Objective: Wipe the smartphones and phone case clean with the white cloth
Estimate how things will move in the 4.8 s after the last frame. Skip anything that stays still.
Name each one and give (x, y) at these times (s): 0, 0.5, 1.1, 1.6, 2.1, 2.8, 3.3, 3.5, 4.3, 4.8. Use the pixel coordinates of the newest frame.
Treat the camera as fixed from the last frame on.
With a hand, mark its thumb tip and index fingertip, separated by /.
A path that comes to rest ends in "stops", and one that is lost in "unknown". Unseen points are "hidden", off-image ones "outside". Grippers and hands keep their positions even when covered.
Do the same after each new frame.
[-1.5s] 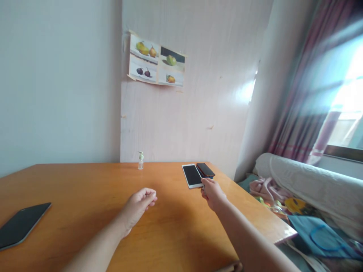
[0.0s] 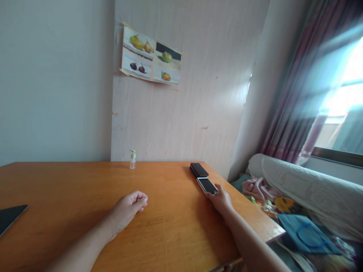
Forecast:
black smartphone: (7, 218) (7, 218) (7, 218) (7, 218) outside (64, 208) (140, 210) (140, 211) (146, 212) (139, 215)
small white cloth: hidden hidden hidden hidden hidden hidden hidden hidden (152, 192) (146, 196)
left hand: (150, 197)/(147, 203) (148, 197)/(147, 202) (144, 196)/(142, 203) (125, 188)/(123, 187) (34, 219)/outside (74, 210)/(55, 204) (139, 219)/(134, 205) (139, 222)/(134, 206) (154, 195)/(152, 199) (137, 215)/(132, 204)
right hand: (207, 192)/(214, 185) (209, 187)/(207, 186) (155, 189)/(154, 184) (156, 200)/(152, 193) (156, 198)/(154, 191) (160, 191)/(158, 185) (163, 185)/(161, 180) (161, 183)/(160, 179) (155, 186)/(153, 180) (151, 199)/(146, 200)

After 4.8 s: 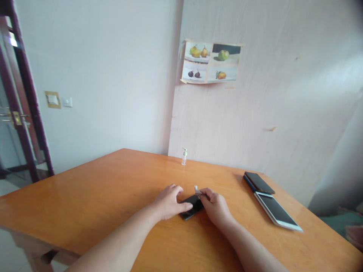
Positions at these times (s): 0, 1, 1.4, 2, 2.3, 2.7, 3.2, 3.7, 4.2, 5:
black smartphone: (192, 206) (189, 205) (187, 204) (187, 204) (189, 203) (187, 205) (185, 205) (184, 204) (185, 202) (190, 202)
small white cloth: (197, 191) (199, 196) (194, 198) (191, 199) (197, 195) hidden hidden hidden hidden hidden
left hand: (190, 206)/(185, 194) (189, 223)/(183, 205) (189, 220)/(181, 203) stops
right hand: (202, 195)/(197, 195) (201, 194)/(200, 197) (196, 199)/(194, 204) (193, 198)/(191, 202) (198, 194)/(195, 196) (191, 196)/(188, 198) (192, 199)/(189, 201) (193, 202)/(190, 204) (193, 206)/(190, 209) (203, 201)/(203, 204)

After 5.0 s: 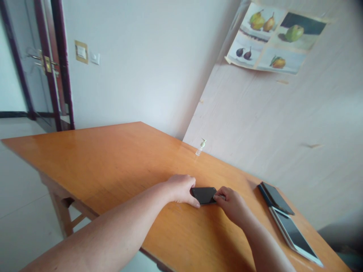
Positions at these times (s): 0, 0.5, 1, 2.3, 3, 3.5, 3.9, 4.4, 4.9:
small white cloth: hidden hidden (216, 195) (204, 191) hidden hidden hidden hidden hidden
right hand: (216, 197)/(215, 200) (219, 196)/(218, 198) (216, 195)/(214, 197) (207, 200)/(200, 201) (209, 200)/(198, 194) (208, 197)/(199, 188) (204, 195)/(195, 186) (202, 193)/(196, 187) (203, 193)/(199, 186)

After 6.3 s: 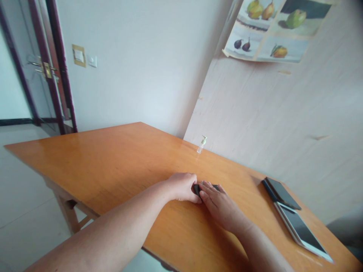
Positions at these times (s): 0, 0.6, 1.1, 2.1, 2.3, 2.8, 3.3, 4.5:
black smartphone: (198, 190) (204, 192) (204, 192) (206, 190) (210, 189) (211, 188) (199, 187) (206, 189)
left hand: (202, 203)/(195, 190) (202, 205)/(195, 189) (202, 205)/(195, 189) (197, 201)/(193, 189) stops
right hand: (204, 195)/(199, 186) (210, 195)/(208, 186) (208, 199)/(210, 188) (206, 208)/(212, 190) (200, 214)/(201, 191) (204, 198)/(198, 190) (203, 190)/(198, 189) (217, 199)/(212, 194)

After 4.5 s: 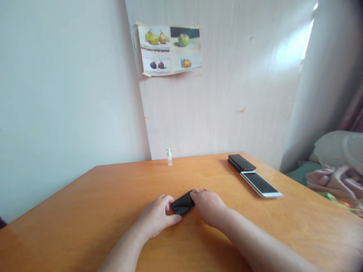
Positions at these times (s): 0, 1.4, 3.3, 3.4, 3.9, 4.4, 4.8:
small white cloth: hidden (183, 202) (173, 208) (182, 198) (182, 196) (181, 194) (175, 203)
right hand: (197, 206)/(192, 202) (189, 209)/(189, 214) (181, 215)/(178, 216) (187, 207)/(183, 207) (187, 206)/(182, 205) (184, 206)/(177, 204) (180, 211)/(172, 205)

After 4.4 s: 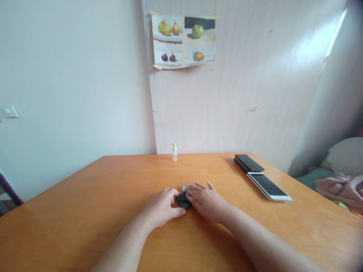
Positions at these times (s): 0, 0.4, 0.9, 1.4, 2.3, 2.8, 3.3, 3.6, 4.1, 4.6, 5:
black smartphone: (184, 199) (189, 194) (189, 194) (190, 194) (191, 194) (191, 194) (191, 194) (189, 197) stops
small white cloth: (186, 189) (179, 197) (179, 192) (180, 193) (182, 194) (183, 197) (192, 193) (196, 190) (194, 193) (194, 195) (193, 197)
right hand: (189, 200)/(182, 198) (185, 204)/(176, 198) (187, 203)/(179, 195) (188, 205)/(180, 200) (186, 206)/(181, 202) (188, 207)/(184, 206) unknown

